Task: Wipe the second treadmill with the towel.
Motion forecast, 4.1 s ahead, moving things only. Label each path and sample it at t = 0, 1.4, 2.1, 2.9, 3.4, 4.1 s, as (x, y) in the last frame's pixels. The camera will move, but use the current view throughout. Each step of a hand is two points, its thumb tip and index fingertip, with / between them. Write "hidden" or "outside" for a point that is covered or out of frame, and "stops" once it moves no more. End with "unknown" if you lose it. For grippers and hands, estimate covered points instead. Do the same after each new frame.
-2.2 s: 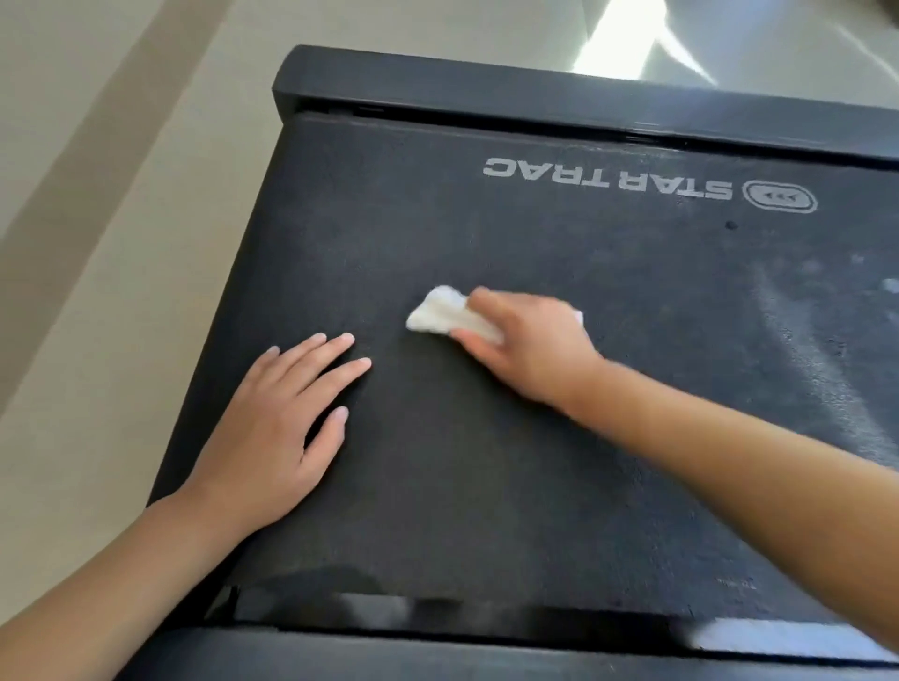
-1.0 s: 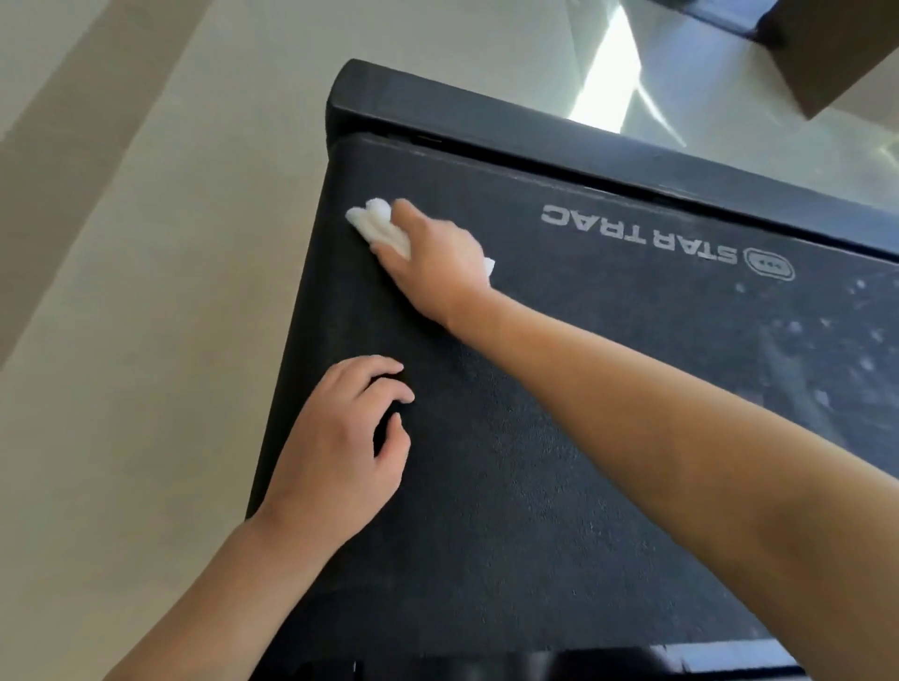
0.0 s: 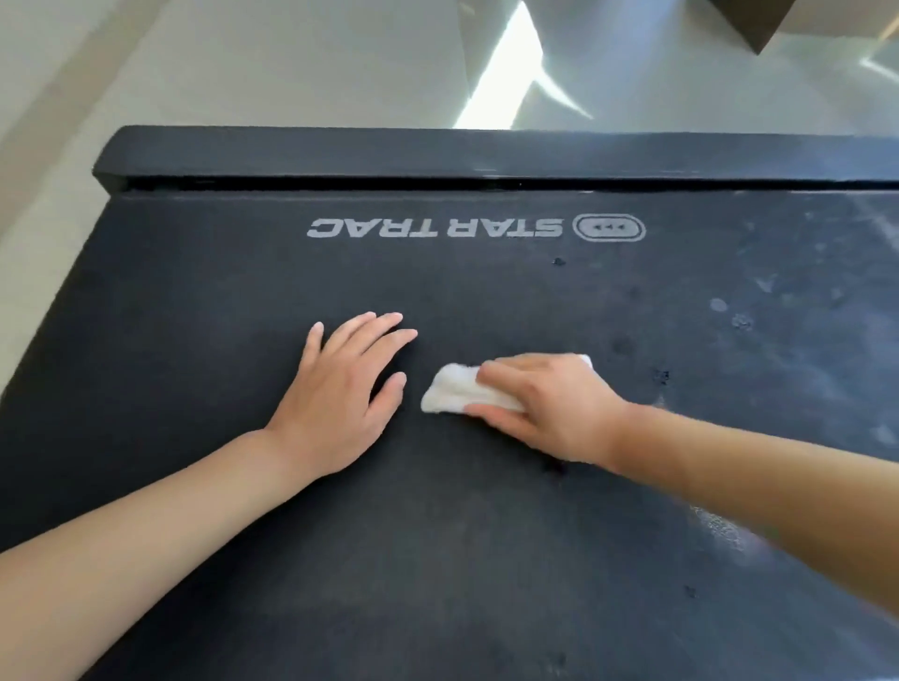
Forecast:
small white towel: (480, 389) (552, 253) (548, 312) (553, 384) outside (546, 408)
left hand: (396, 377)/(407, 340) (390, 374)/(407, 342) (381, 412)/(394, 366) (369, 497)/(381, 433) (384, 483)/(396, 428) (379, 489)/(396, 430)
right hand: (478, 408)/(503, 397) (531, 251)/(557, 251) (532, 317)/(563, 314) (540, 391)/(569, 382) outside (543, 409)/(562, 392)

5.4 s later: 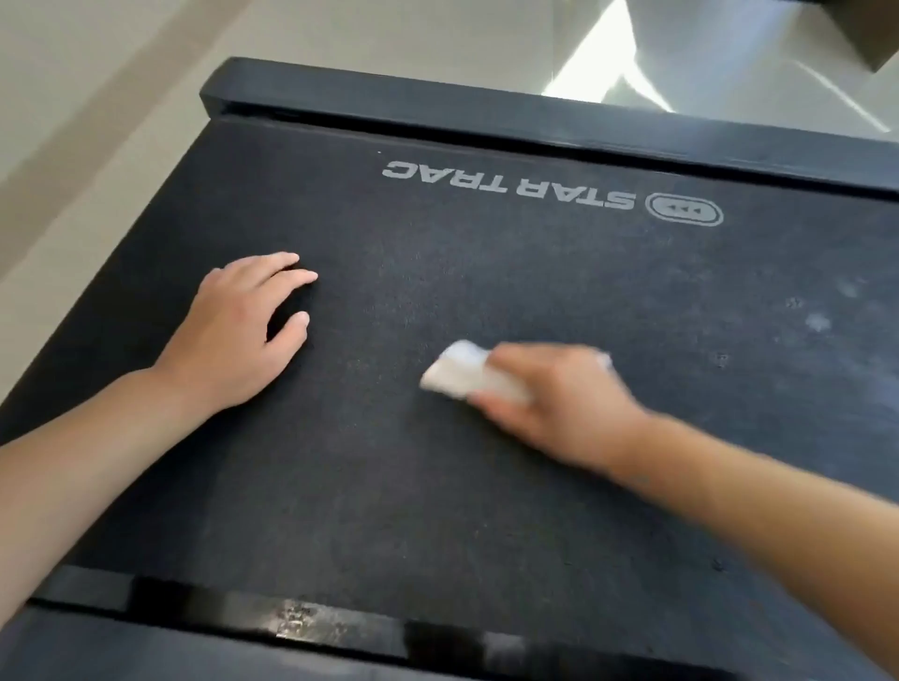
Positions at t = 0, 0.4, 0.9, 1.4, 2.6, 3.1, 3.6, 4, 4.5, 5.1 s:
small white towel: (482, 374) (494, 165) (310, 356) (481, 292) (676, 271) (611, 556) (648, 385) (775, 272) (441, 548) (491, 357)
left hand: (304, 317)/(312, 284) (300, 314)/(308, 277) (244, 290)/(241, 238) (285, 301)/(296, 272) (431, 360)/(449, 327) (558, 412)/(581, 381) (564, 416)/(579, 377) (520, 407)/(537, 373) (435, 360)/(460, 331) (413, 359)/(443, 326)
right hand: (480, 394)/(502, 383) (477, 148)/(499, 158) (310, 378)/(338, 364) (469, 301)/(497, 300) (657, 268)/(685, 273) (614, 581)/(636, 566) (629, 400)/(658, 384) (763, 268)/(789, 282) (454, 589)/(467, 558) (478, 371)/(501, 361)

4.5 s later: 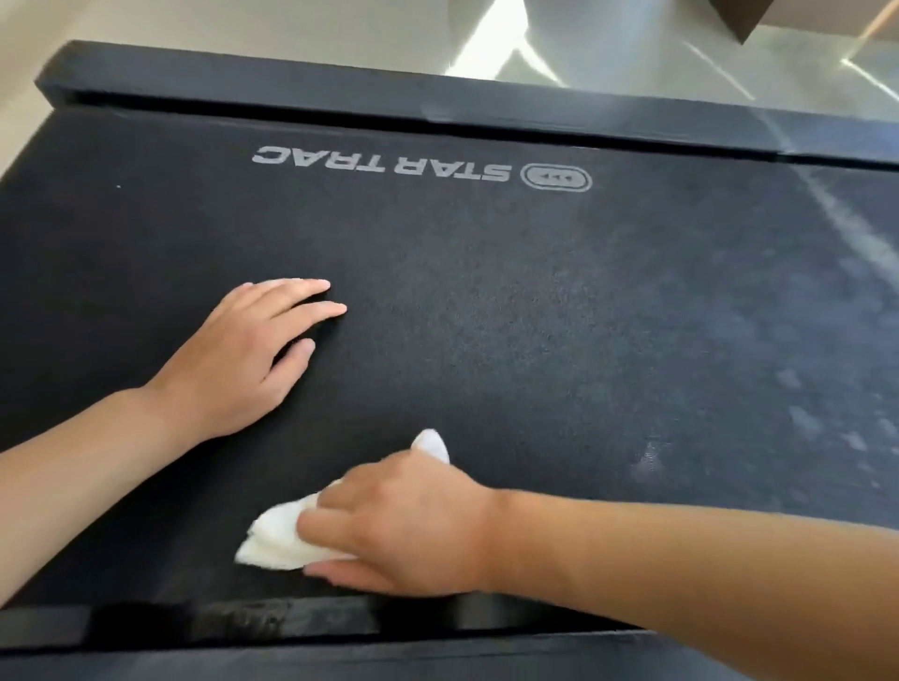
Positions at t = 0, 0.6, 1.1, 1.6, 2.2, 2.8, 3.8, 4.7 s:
small white towel: (312, 525) (359, 334) (543, 216) (223, 505) (213, 352) (500, 218) (421, 193) (674, 257)
left hand: (307, 343)/(337, 312) (285, 345)/(318, 308) (270, 347)/(286, 301) (235, 335)/(264, 303) (175, 301)/(197, 292) (347, 326)/(361, 288) (452, 291)/(460, 263) (448, 295)/(454, 266)
right hand: (325, 562)/(340, 531) (346, 349)/(369, 337) (534, 224)/(553, 215) (238, 521)/(264, 502) (203, 370)/(227, 363) (495, 225)/(516, 221) (416, 206)/(425, 191) (667, 259)/(690, 267)

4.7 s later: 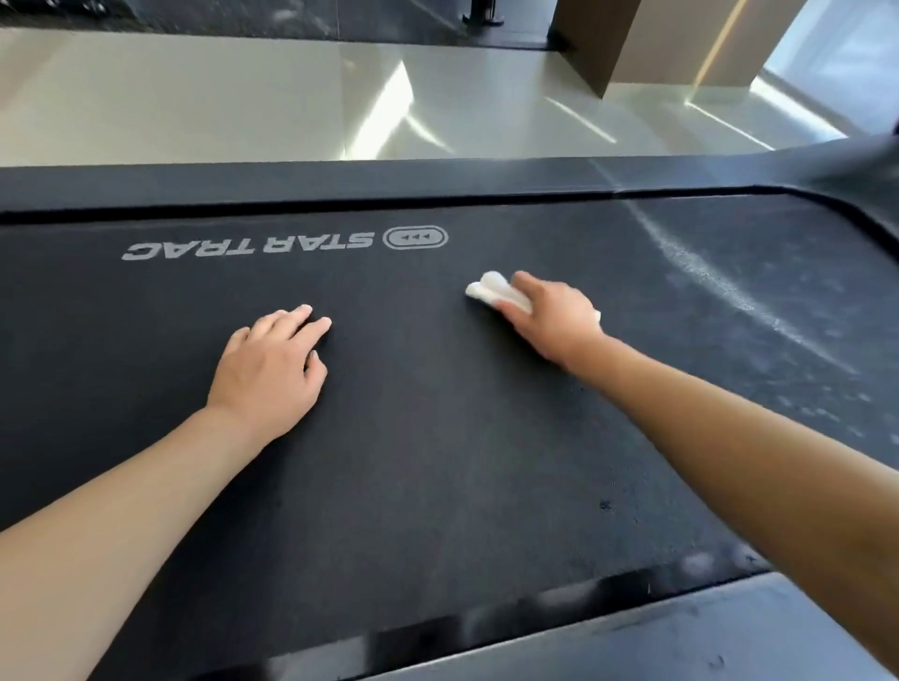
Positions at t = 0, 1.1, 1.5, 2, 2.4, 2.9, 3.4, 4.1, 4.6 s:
small white towel: (507, 295) (461, 580) (651, 360) (578, 383) (455, 611) outside outside (604, 567) (583, 371)
left hand: (309, 358)/(318, 330) (431, 409)/(456, 382) (460, 426)/(471, 397) (435, 439)/(450, 403) (241, 537)/(276, 480) outside/(41, 523) outside (426, 471)/(446, 426) (461, 365)/(463, 336)
right hand: (499, 298)/(524, 301) (460, 612)/(488, 593) (635, 367)/(661, 370) (572, 397)/(600, 393) (455, 612)/(499, 614) outside outside (608, 563)/(641, 564) (575, 360)/(595, 360)

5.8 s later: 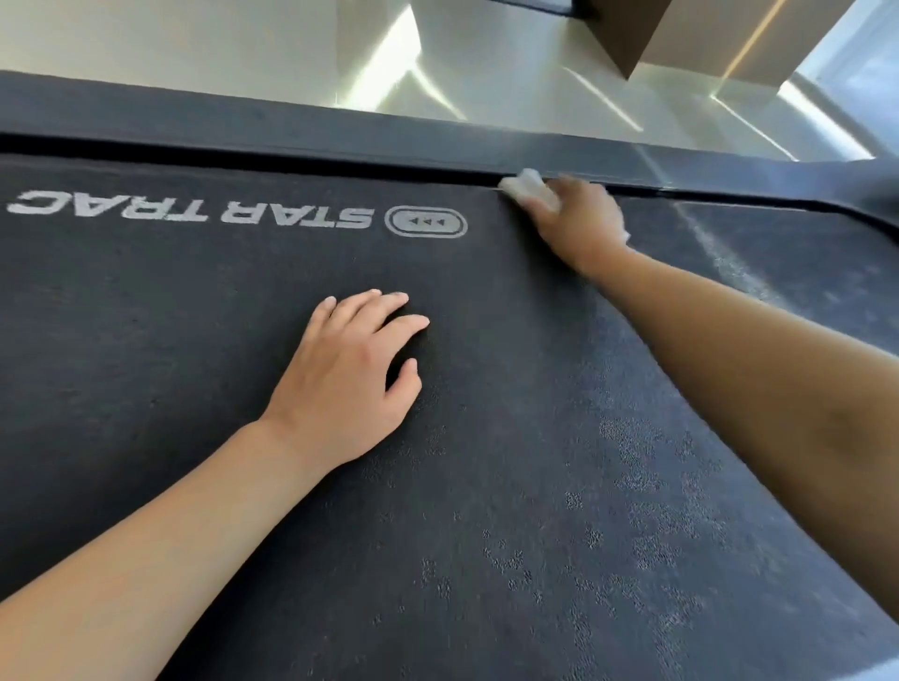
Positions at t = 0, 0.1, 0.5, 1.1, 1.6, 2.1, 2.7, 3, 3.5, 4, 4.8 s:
small white towel: (541, 195) (627, 212) (452, 465) (622, 446) (673, 318) (611, 334) (504, 499) (713, 278) (486, 227) (635, 207) (674, 301)
left hand: (407, 363)/(416, 327) (409, 362)/(416, 328) (404, 360)/(415, 325) (538, 449)/(550, 414) (513, 433)/(524, 397) (481, 406)/(493, 373) (482, 403)/(496, 371) (517, 376)/(518, 341) (510, 369)/(522, 334) (509, 369)/(520, 333) (525, 334)/(529, 309)
right hand: (509, 195)/(541, 207) (606, 192)/(631, 217) (448, 491)/(482, 480) (602, 465)/(638, 466) (668, 323)/(689, 314) (605, 345)/(618, 337) (502, 528)/(524, 505) (702, 275)/(716, 275) (479, 230)/(490, 228) (626, 201)/(636, 212) (665, 304)/(675, 295)

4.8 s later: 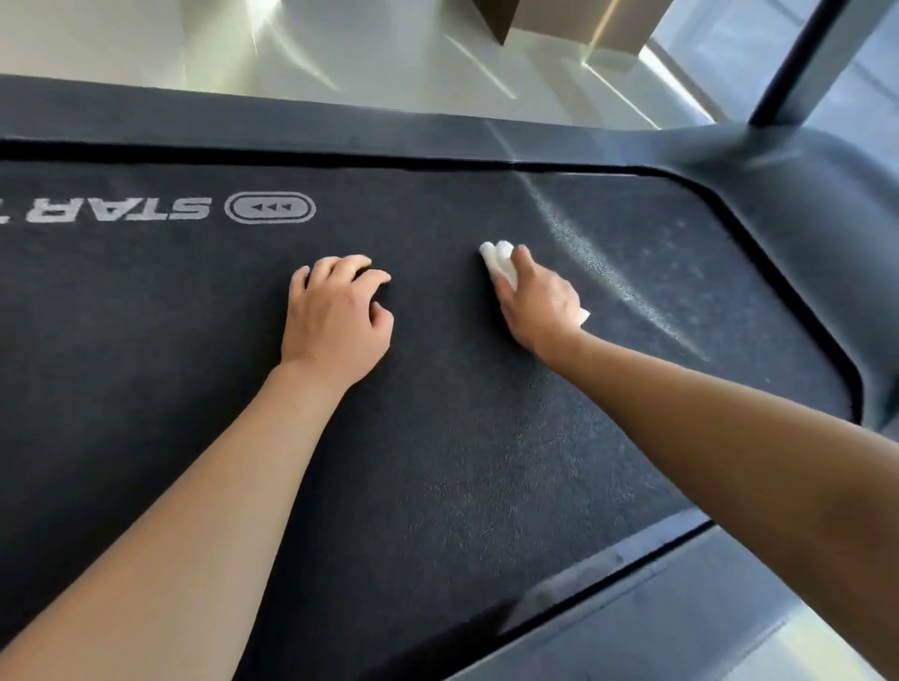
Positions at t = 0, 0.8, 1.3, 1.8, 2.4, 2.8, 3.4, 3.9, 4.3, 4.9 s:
small white towel: (507, 268) (579, 247) (701, 307) (595, 447) (595, 476) (742, 419) (678, 473) (670, 481) (668, 452) (585, 286)
left hand: (371, 310)/(379, 286) (492, 389)/(486, 356) (578, 386)/(578, 358) (557, 372)/(564, 351) (562, 398)/(565, 372) (593, 395)/(588, 368) (596, 394)/(593, 366) (598, 393)/(595, 368) (595, 378)/(589, 355) (525, 296)/(519, 267)
right hand: (498, 272)/(509, 263) (571, 252)/(580, 249) (694, 309)/(708, 316) (592, 465)/(606, 456) (588, 491)/(602, 480) (747, 429)/(758, 427) (683, 489)/(693, 484) (673, 498)/(685, 491) (678, 469)/(682, 458) (578, 295)/(587, 291)

